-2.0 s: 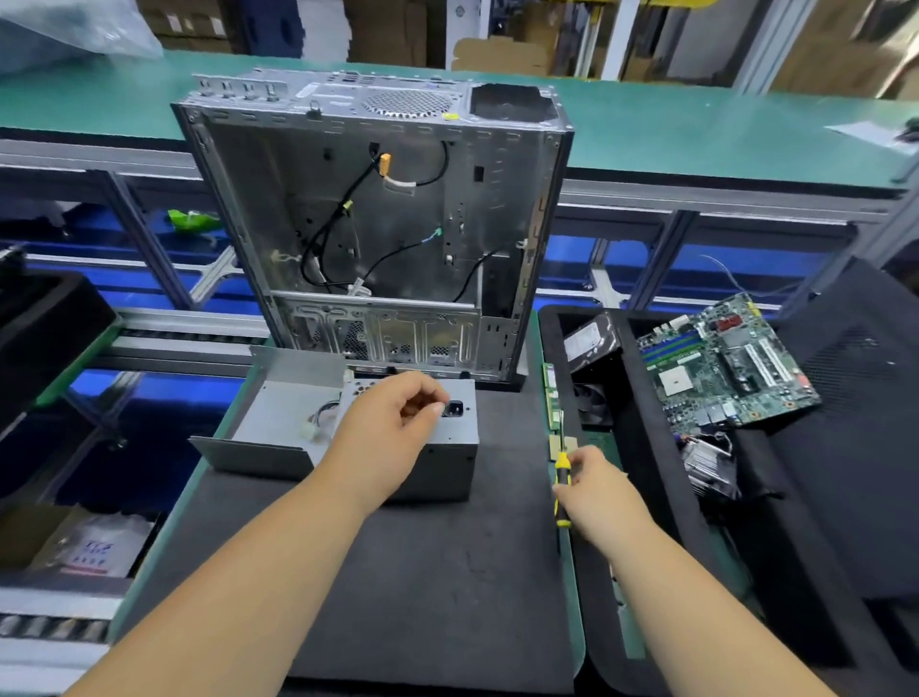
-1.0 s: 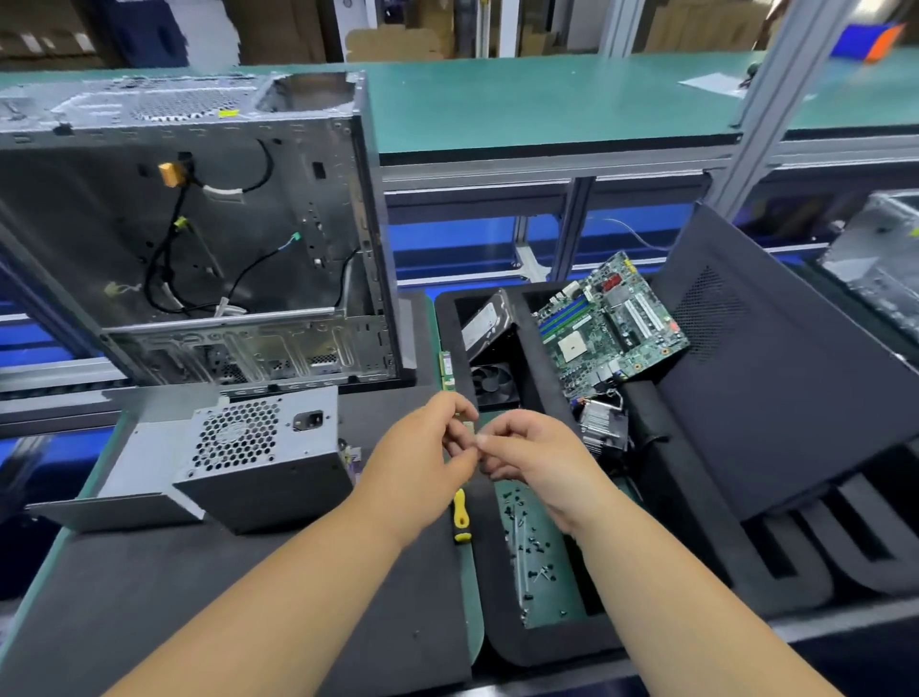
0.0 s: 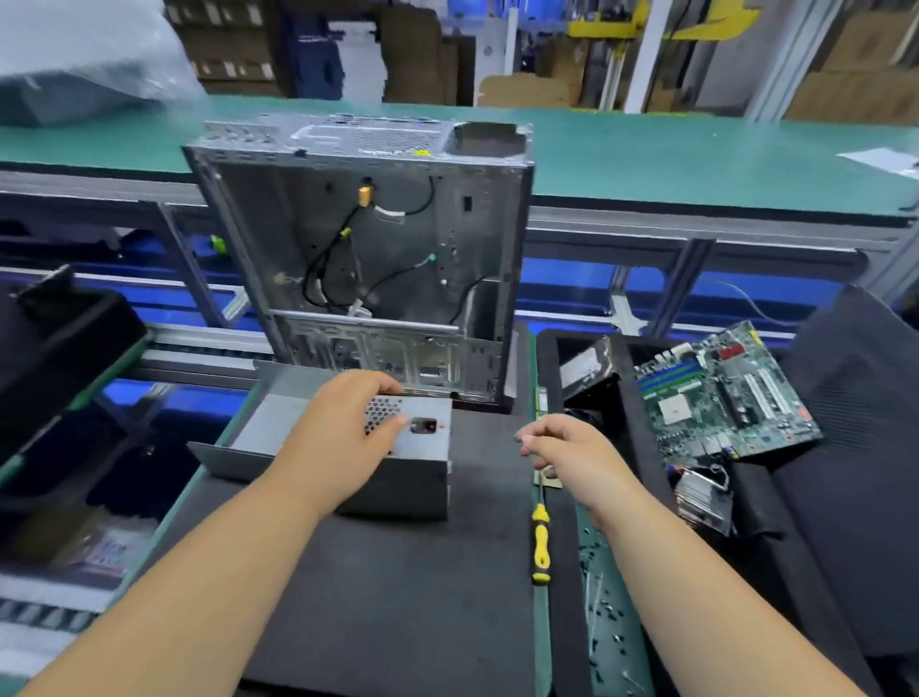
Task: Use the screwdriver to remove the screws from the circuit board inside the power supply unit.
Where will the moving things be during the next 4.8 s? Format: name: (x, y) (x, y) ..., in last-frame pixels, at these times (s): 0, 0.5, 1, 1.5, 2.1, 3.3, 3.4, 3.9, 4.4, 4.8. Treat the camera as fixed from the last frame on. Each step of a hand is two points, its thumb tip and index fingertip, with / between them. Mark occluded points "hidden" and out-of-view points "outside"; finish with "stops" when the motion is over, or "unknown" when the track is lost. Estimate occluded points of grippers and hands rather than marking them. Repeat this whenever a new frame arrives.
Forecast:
power supply unit with circuit board: (398, 460) (383, 453) (384, 459) (360, 437) (371, 469) (392, 472) (396, 474) (414, 473) stops
black cooling fan with white label: hidden hidden hidden (359, 408) (360, 475) (377, 428) (377, 425) (401, 440) stops
left hand: (399, 416)/(400, 393) (321, 386)/(329, 383) (338, 401)/(340, 413) (350, 419)/(352, 410) (347, 483)/(356, 466) (378, 406)/(375, 376) (383, 420)/(372, 375) (421, 470)/(412, 400) stops
right hand: (528, 441)/(516, 442) (375, 405)/(400, 393) (352, 438)/(380, 411) (366, 452)/(373, 426) (368, 514)/(379, 504) (464, 493)/(459, 489) (460, 503)/(458, 497) (459, 514)/(445, 509) stops

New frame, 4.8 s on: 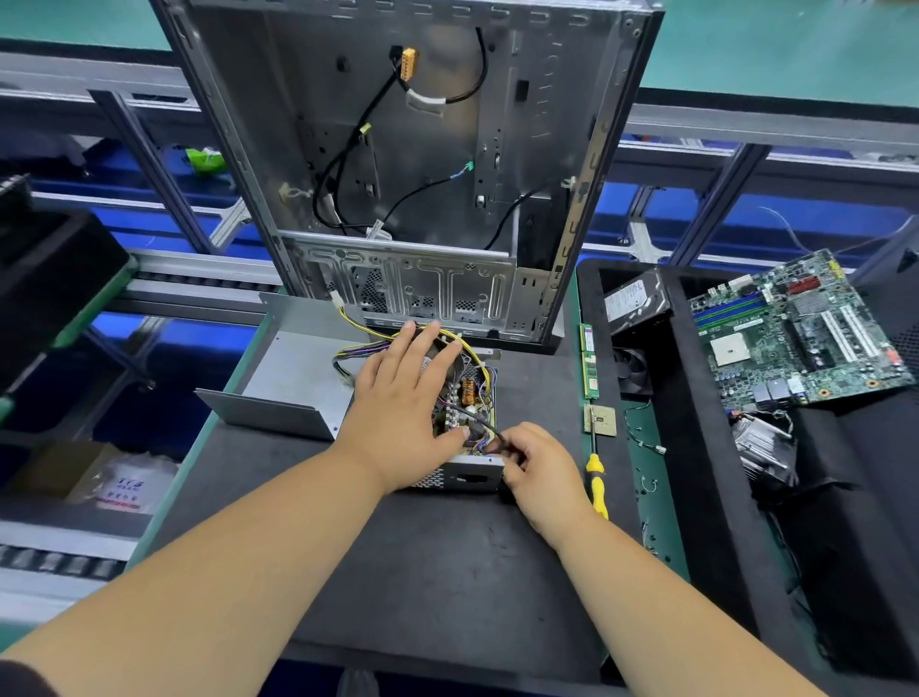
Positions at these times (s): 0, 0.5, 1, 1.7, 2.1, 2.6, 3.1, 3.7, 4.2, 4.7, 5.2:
black cooling fan with white label: (442, 391) (442, 390) (442, 391) (441, 393) (442, 393) (442, 394) (442, 393) (443, 390) (425, 370) (307, 340) (251, 337)
left hand: (466, 426)/(455, 338) (468, 425)/(454, 336) (464, 427)/(454, 337) (463, 429)/(456, 339) (461, 430)/(456, 338) (460, 429)/(457, 339) (460, 430)/(458, 339) (462, 429)/(458, 339) (452, 392)/(392, 318) (335, 355)/(269, 297) (254, 334)/(215, 332)
right hand: (502, 460)/(486, 455) (496, 459)/(486, 454) (501, 458)/(487, 454) (499, 463)/(487, 460) (502, 458)/(489, 455) (503, 458)/(490, 458) (502, 461)/(489, 460) (502, 445)/(501, 447) (519, 400)/(510, 389) (421, 343)/(410, 331) (317, 338)/(311, 327)

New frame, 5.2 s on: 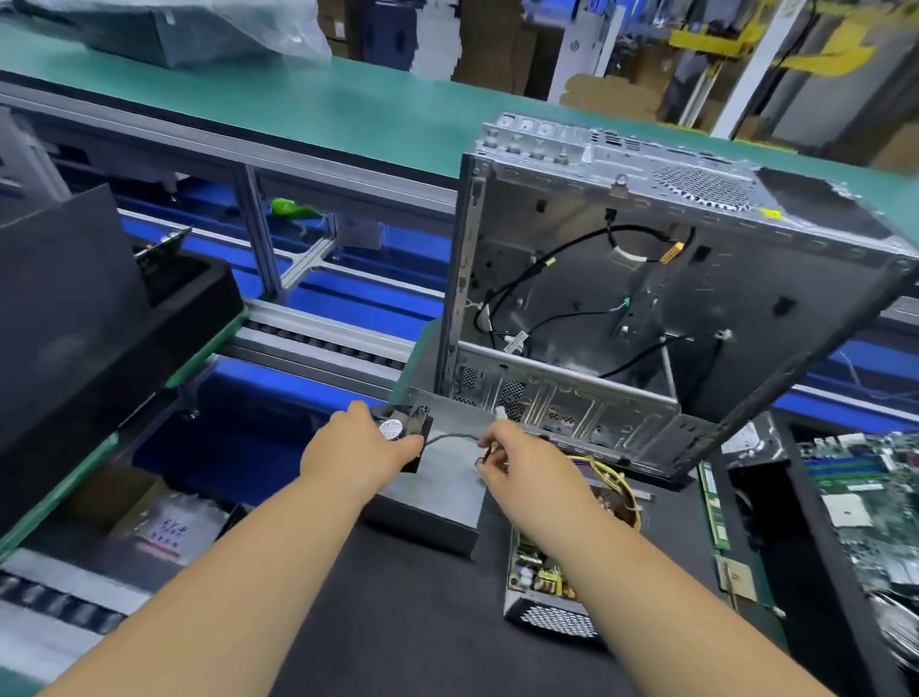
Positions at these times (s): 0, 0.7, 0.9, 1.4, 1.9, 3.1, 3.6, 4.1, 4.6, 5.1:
yellow and black screwdriver: (767, 661) (767, 661) (767, 661) (767, 661) (767, 661) (828, 626) (779, 614) (747, 600) (743, 601) (736, 598)
power supply unit with circuit board: (549, 575) (569, 567) (571, 568) (579, 563) (568, 552) (558, 542) (558, 558) stops
black cooling fan with white label: (398, 431) (420, 467) (433, 473) (443, 471) stops
left hand: (414, 435)/(369, 423) (411, 493)/(407, 437) (411, 499)/(455, 440) (449, 456)/(474, 436) (550, 517)/(585, 464) (592, 576)/(591, 573) (620, 564)/(623, 531) (621, 568)/(629, 550) stops
right hand: (488, 457)/(480, 442) (548, 483)/(550, 470) (557, 485)/(560, 474) (632, 509)/(625, 505) (732, 592)/(742, 589) (790, 617)/(812, 618) (743, 585)/(753, 598) (714, 574)/(726, 586) (711, 575)/(722, 584) (698, 585)/(707, 580)

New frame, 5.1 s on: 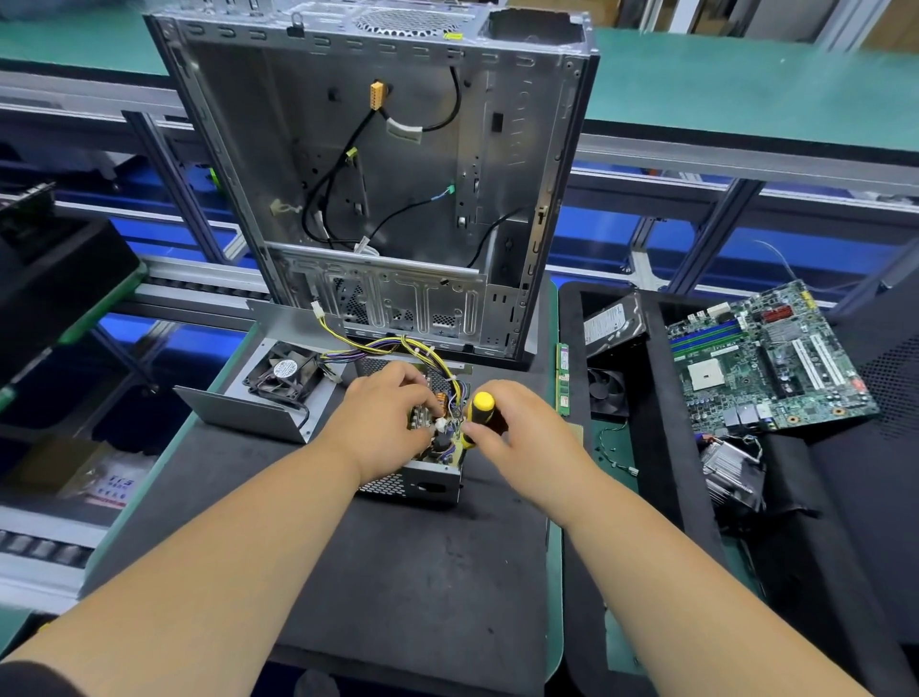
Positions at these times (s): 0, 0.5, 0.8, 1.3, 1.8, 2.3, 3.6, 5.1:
yellow and black screwdriver: (477, 421) (462, 417) (469, 414) (459, 427) (453, 430) (470, 426) (443, 406) (455, 419)
power supply unit with circuit board: (421, 447) (421, 446) (421, 446) (420, 446) (418, 447) (421, 445) (396, 425) (397, 416)
left hand: (429, 428)/(442, 417) (429, 430)/(440, 416) (428, 429)/(439, 417) (427, 430)/(439, 417) (426, 429)/(435, 418) (426, 434)/(444, 410) (437, 433)/(443, 446) (468, 491)/(453, 456)
right hand: (462, 421)/(474, 417) (452, 424)/(454, 405) (462, 411)/(460, 395) (455, 413)/(448, 396) (442, 409)/(442, 404) (457, 409)/(473, 391) (430, 391)/(464, 405) (454, 392)/(473, 385)

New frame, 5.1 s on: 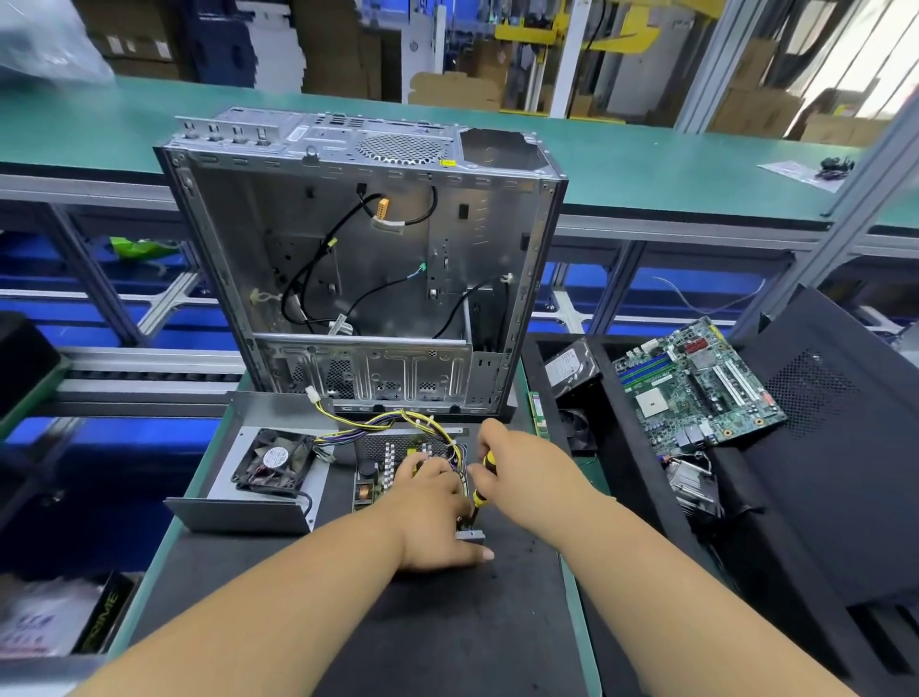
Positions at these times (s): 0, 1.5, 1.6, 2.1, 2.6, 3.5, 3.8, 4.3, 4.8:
left hand: (492, 551)/(464, 518) (492, 550)/(471, 505) (491, 549)/(470, 510) (493, 548)/(475, 502) (493, 550)/(473, 509) (492, 549)/(474, 511) (491, 551)/(468, 516) (492, 559)/(475, 505) (465, 493)/(482, 484)
right hand: (469, 458)/(486, 449) (469, 468)/(491, 465) (467, 460)/(490, 465) (465, 464)/(497, 467) (489, 480)/(491, 468) (467, 472)/(495, 470) (482, 473)/(487, 461) (468, 468)/(495, 468) (497, 477)/(486, 463)

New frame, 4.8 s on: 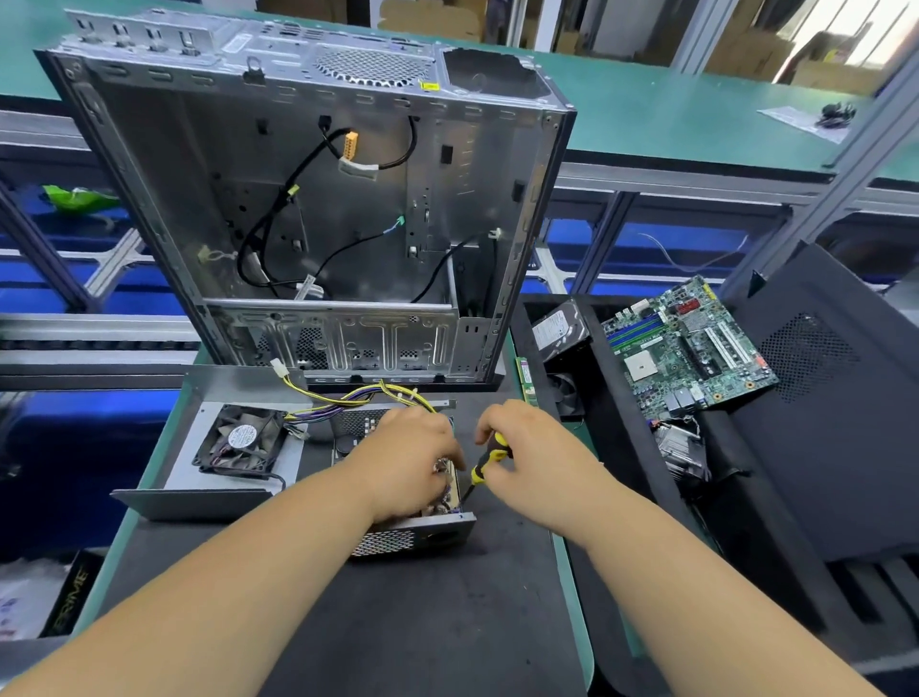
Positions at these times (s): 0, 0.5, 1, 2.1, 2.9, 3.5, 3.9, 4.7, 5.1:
yellow and black screwdriver: (484, 464) (480, 458) (480, 462) (649, 441) (718, 482) (527, 445) (508, 407) (510, 387) (497, 392)
left hand: (453, 471)/(470, 460) (454, 478)/(464, 470) (456, 479)/(464, 474) (544, 465)/(531, 471) (534, 499)/(544, 477) (339, 493)/(346, 473) (379, 447)/(388, 421) (462, 443)/(428, 383) (454, 452)/(430, 395)
right hand: (488, 457)/(476, 442) (477, 447)/(474, 428) (466, 441)/(479, 432) (664, 414)/(676, 432) (731, 462)/(742, 479) (529, 432)/(536, 438) (509, 393)/(516, 403) (505, 372)/(512, 379) (492, 378)/(500, 383)

